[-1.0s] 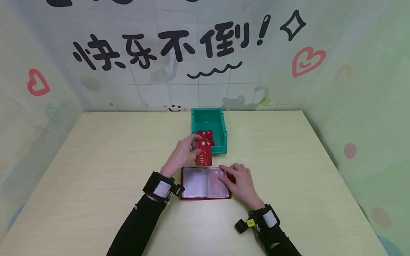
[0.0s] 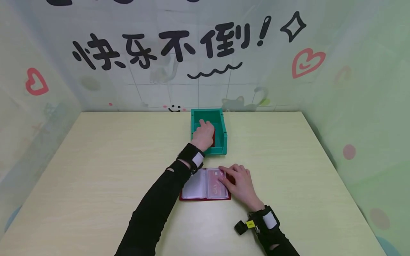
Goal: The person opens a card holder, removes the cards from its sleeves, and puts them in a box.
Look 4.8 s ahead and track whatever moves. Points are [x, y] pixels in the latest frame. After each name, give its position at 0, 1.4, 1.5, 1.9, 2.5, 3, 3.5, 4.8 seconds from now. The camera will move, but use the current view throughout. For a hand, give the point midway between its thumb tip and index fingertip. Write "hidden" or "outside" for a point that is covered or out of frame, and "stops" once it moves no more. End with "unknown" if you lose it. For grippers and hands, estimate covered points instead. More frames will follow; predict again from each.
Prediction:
red VIP card: [216, 183] [216, 183] [216, 183] [216, 183] [216, 183] [216, 183] [215, 183] [199, 164]
left hand: [207, 132] [207, 164] [206, 162] [198, 170] [204, 172] [204, 172] [202, 173] [195, 152]

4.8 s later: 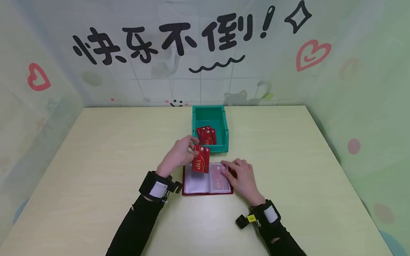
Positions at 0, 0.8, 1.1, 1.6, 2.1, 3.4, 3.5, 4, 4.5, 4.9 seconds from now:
red VIP card: [201, 159] [213, 135] hidden hidden hidden [203, 139] stops
left hand: [197, 147] [207, 128] [210, 131] [212, 131] [210, 132] [203, 158] [201, 161] [205, 170] stops

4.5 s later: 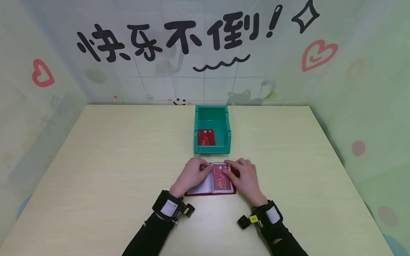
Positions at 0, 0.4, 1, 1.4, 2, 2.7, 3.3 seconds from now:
red VIP card: [222, 178] [222, 178] [221, 178] [220, 177] [213, 177] [204, 158] hidden
left hand: [209, 167] [209, 167] [208, 168] [208, 170] [205, 169] [202, 147] unknown

